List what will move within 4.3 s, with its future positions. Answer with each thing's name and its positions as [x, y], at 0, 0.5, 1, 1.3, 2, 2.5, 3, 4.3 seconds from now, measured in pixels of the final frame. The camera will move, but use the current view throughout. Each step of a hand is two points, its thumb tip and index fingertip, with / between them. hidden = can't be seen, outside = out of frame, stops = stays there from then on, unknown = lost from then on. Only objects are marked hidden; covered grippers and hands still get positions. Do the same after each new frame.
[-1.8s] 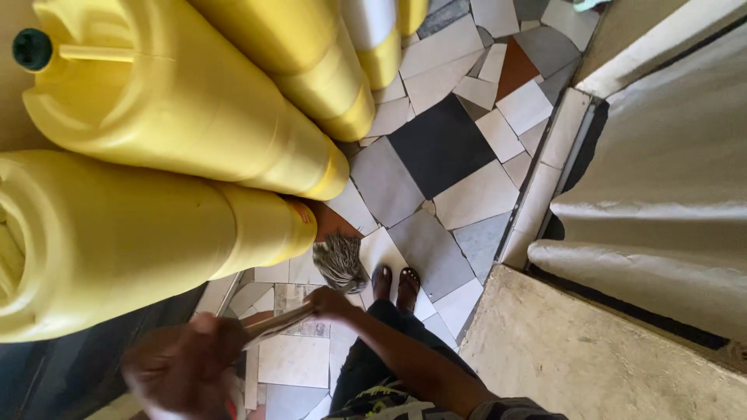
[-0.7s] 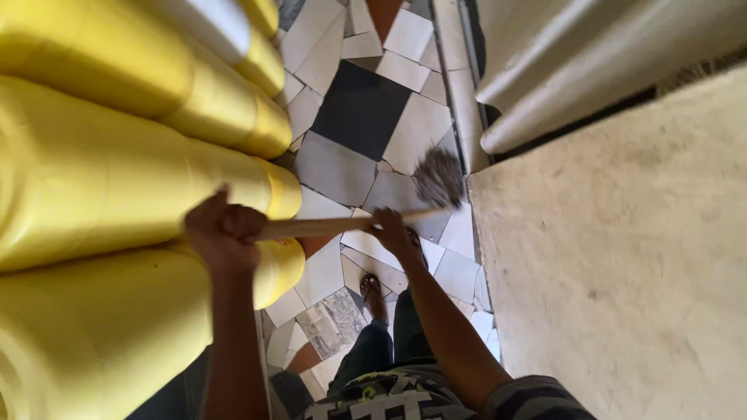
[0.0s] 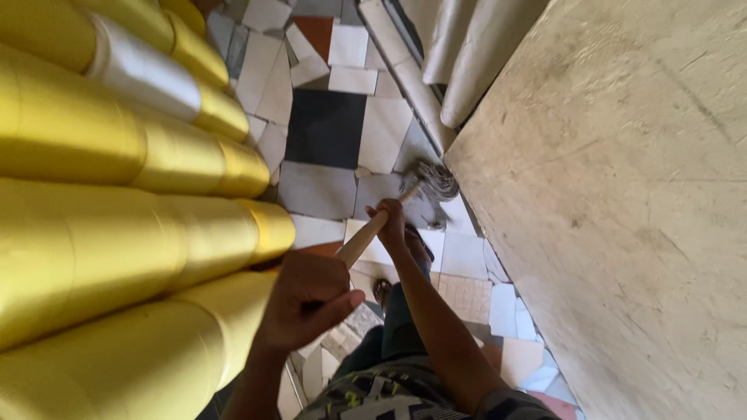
string mop with wooden handle: [373, 226] [360, 209] [442, 296] [408, 287] [363, 265] [406, 312] [393, 290] [308, 286]
left hand: [363, 294]/[318, 307] [266, 231]/[267, 262] [365, 242]/[360, 276] [341, 344]/[320, 354] [230, 268]/[238, 313] outside [420, 395]/[413, 410] outside
right hand: [371, 206]/[381, 205] [368, 205]/[366, 198] [447, 289]/[448, 288] [403, 270]/[408, 268] [368, 252]/[373, 244] [395, 280]/[403, 281] [372, 255]/[376, 246] [314, 251]/[318, 246]

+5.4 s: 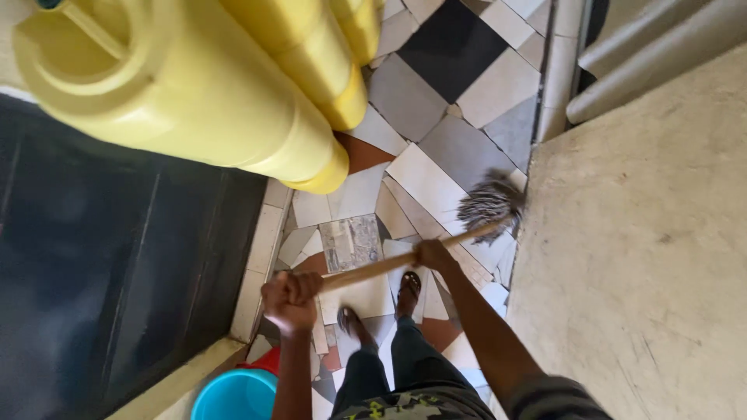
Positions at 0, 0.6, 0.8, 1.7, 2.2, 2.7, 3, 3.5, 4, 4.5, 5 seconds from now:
string mop with wooden handle: [404, 259] [322, 226] [291, 254] outside outside outside outside [227, 315] [344, 258] [200, 339] [276, 261]
left hand: [227, 268]/[240, 291] [247, 321]/[244, 341] [156, 369]/[181, 386] outside outside outside outside outside [181, 354]/[208, 375] outside [70, 405]/[109, 401]
right hand: [407, 264]/[413, 256] [329, 221]/[340, 215] [308, 246]/[317, 236] outside [209, 364]/[211, 361] [205, 400]/[217, 387] outside [285, 286]/[287, 286] [367, 235]/[368, 236] [232, 330]/[238, 323] [292, 249]/[294, 245]

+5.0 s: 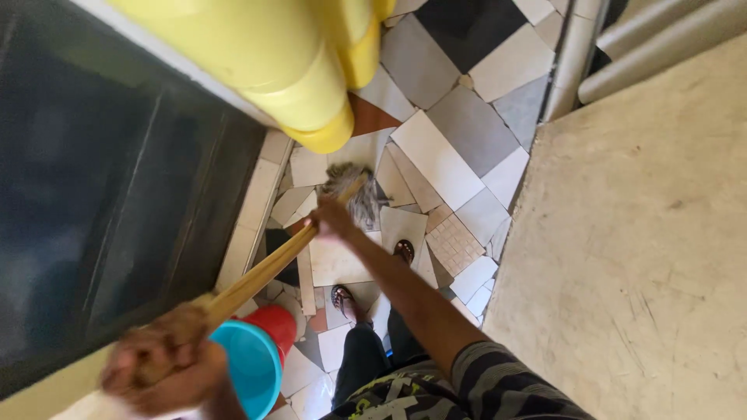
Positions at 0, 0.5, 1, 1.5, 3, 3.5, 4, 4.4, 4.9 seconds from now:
string mop with wooden handle: [303, 237] [414, 197] [343, 242] [347, 246] [198, 374] [351, 399] outside outside outside
left hand: [126, 356]/[160, 356] [329, 251]/[334, 270] [317, 351]/[282, 353] [356, 306]/[339, 293] outside outside outside outside outside
right hand: [310, 227]/[312, 224] [406, 190]/[410, 181] [317, 233]/[318, 232] [319, 249]/[324, 238] [215, 334]/[229, 321] [366, 348]/[374, 343] [257, 363]/[263, 359] outside/[224, 405] [335, 373]/[335, 369]

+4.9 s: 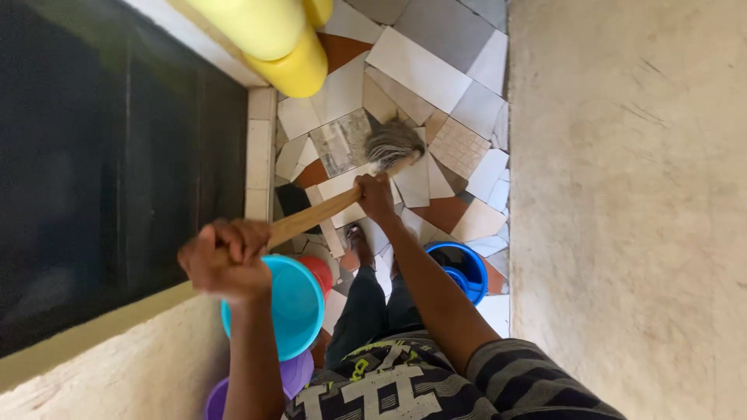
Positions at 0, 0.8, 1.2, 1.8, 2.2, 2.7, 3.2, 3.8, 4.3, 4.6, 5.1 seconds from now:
string mop with wooden handle: [348, 198] [317, 259] [249, 295] [386, 258] [348, 296] [253, 361] [362, 330] outside outside outside outside
left hand: [203, 231]/[228, 258] [191, 363]/[205, 368] [132, 394]/[137, 401] [259, 313]/[273, 327] outside outside [225, 409]/[247, 411] outside unknown
right hand: [357, 193]/[355, 187] [324, 247]/[328, 241] [268, 286]/[267, 276] [402, 247]/[406, 242] [364, 264]/[364, 255] [270, 319]/[274, 309] [378, 300]/[381, 291] [517, 342]/[524, 312] outside outside outside

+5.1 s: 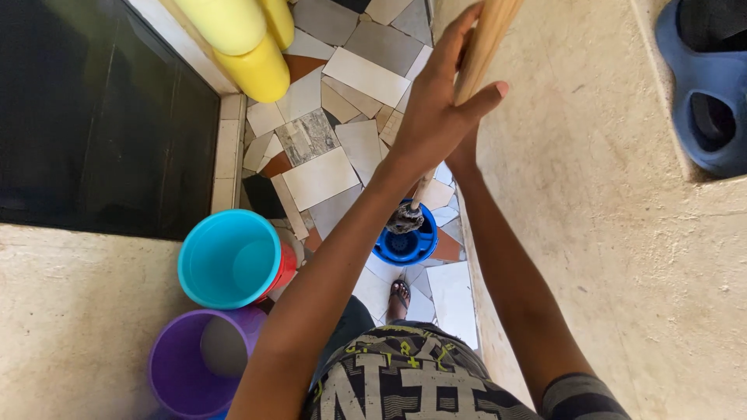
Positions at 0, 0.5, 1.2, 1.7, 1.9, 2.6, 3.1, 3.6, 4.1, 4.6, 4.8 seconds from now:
string mop with wooden handle: [465, 91] [456, 113] [420, 104] [407, 105] [416, 126] [461, 118] [472, 74] [480, 103] [444, 110] [468, 86] [464, 75]
left hand: [508, 88]/[475, 9] [472, 127]/[465, 127] [437, 100]/[430, 98] [445, 88]/[423, 114] [446, 117]/[428, 134] [478, 113]/[463, 77] [487, 88]/[458, 34] [453, 117]/[436, 64] [451, 146]/[430, 141] [490, 115]/[467, 110] [485, 83]/[474, 69]
right hand: [432, 106]/[448, 80] [394, 174]/[400, 161] [379, 164]/[381, 153] [387, 174]/[393, 171] [389, 185]/[396, 182] [428, 147]/[433, 138] [451, 75]/[458, 93] outside outside/[456, 36] outside outside

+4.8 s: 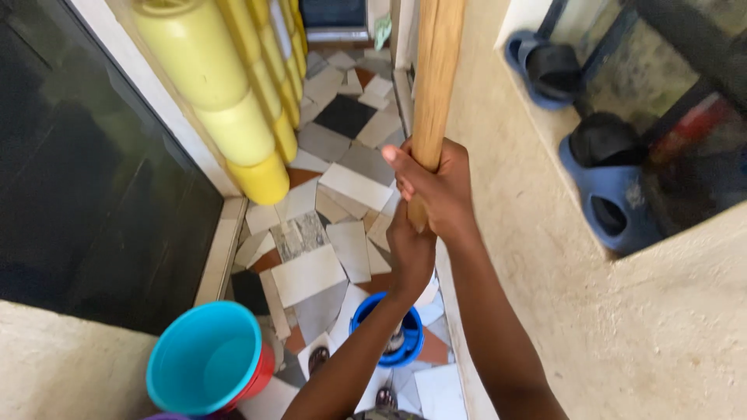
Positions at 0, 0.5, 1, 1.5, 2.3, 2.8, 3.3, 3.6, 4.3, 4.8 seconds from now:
string mop with wooden handle: [418, 212] [427, 217] [410, 200] [419, 203] [437, 211] [420, 198] [410, 196] [413, 189] [406, 191] [451, 201]
left hand: [438, 215]/[429, 205] [441, 267]/[423, 259] [436, 227]/[422, 234] [439, 236]/[426, 236] [464, 235]/[453, 240] [447, 216]/[425, 229] [424, 223]/[414, 223] [424, 221]/[417, 221] [423, 220]/[411, 230] [471, 227]/[458, 230]
right hand: [391, 147]/[407, 164] outside/[469, 79] [444, 32]/[432, 88] [475, 69]/[451, 106] [517, 49]/[488, 105] [508, 39]/[479, 93] [470, 38]/[455, 66] [470, 46]/[454, 64] [436, 21]/[419, 74] outside/[507, 60]

